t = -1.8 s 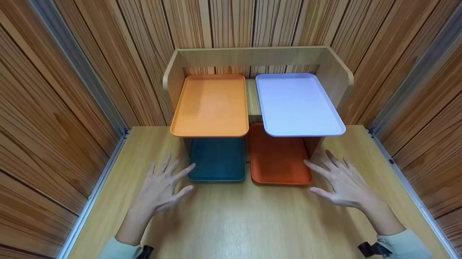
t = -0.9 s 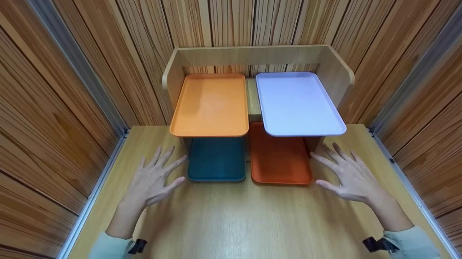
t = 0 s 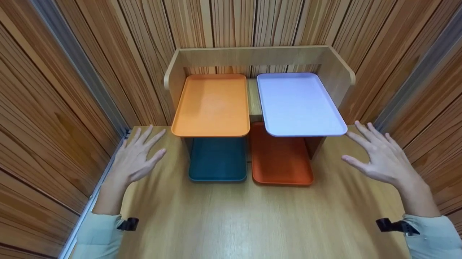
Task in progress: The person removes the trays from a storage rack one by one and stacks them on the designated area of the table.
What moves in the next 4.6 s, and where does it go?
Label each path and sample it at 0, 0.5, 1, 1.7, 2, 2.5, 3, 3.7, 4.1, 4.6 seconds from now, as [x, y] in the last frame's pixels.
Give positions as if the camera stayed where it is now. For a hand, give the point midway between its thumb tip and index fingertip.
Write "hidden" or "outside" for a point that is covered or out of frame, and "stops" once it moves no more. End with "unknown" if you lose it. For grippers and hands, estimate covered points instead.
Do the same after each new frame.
lavender plastic tray: [299, 103] [299, 103] [299, 103] [299, 103] [299, 103] [299, 103] [300, 103] [302, 107] [308, 109] [315, 113]
left hand: [169, 141] [163, 117] [162, 97] [165, 73] [175, 74] [177, 81] stops
right hand: [347, 145] [350, 130] [354, 118] [355, 114] [350, 117] [337, 119] [336, 121] [341, 123] [351, 123] [362, 123]

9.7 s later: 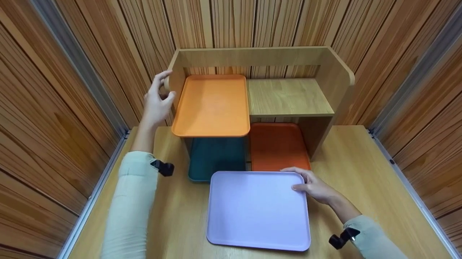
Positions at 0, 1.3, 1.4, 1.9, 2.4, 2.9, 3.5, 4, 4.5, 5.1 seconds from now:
lavender plastic tray: [258, 209] [256, 217] stops
right hand: [289, 179] [283, 191] [283, 192] [283, 195] [284, 195] [289, 184] [300, 173] [306, 162] stops

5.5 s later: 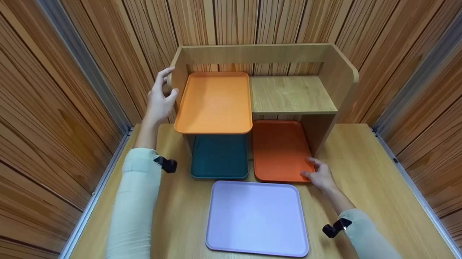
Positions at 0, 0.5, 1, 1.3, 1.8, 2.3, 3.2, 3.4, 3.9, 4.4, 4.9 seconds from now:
red-orange plastic tray: [282, 150] [282, 149] [282, 149] [283, 149] [283, 149] [284, 148] [286, 147] [287, 146] [288, 146] [290, 145] [291, 145]
right hand: [307, 166] [307, 168] [306, 168] [307, 167] [308, 165] [312, 159] [317, 158] [318, 158] [319, 159] [323, 157] [325, 155]

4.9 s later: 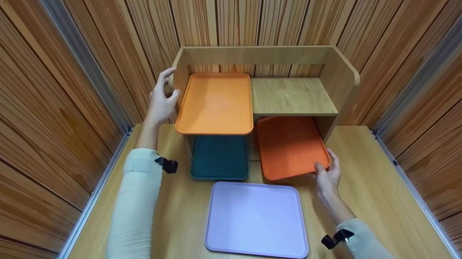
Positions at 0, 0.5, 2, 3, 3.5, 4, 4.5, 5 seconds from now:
red-orange plastic tray: [292, 146] [289, 147] [281, 156] [272, 172] [267, 178] [265, 185] [263, 195] [263, 209]
right hand: [325, 157] [326, 155] [324, 152] [314, 158] [308, 159] [306, 162] [302, 171] [297, 179]

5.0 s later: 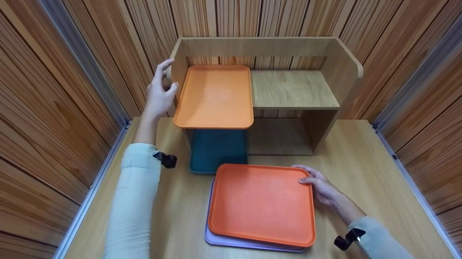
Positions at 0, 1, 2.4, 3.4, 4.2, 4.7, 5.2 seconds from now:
red-orange plastic tray: [262, 203] [259, 210] stops
right hand: [297, 173] [293, 180] [291, 180] [291, 146] [277, 125] [267, 115] [256, 113]

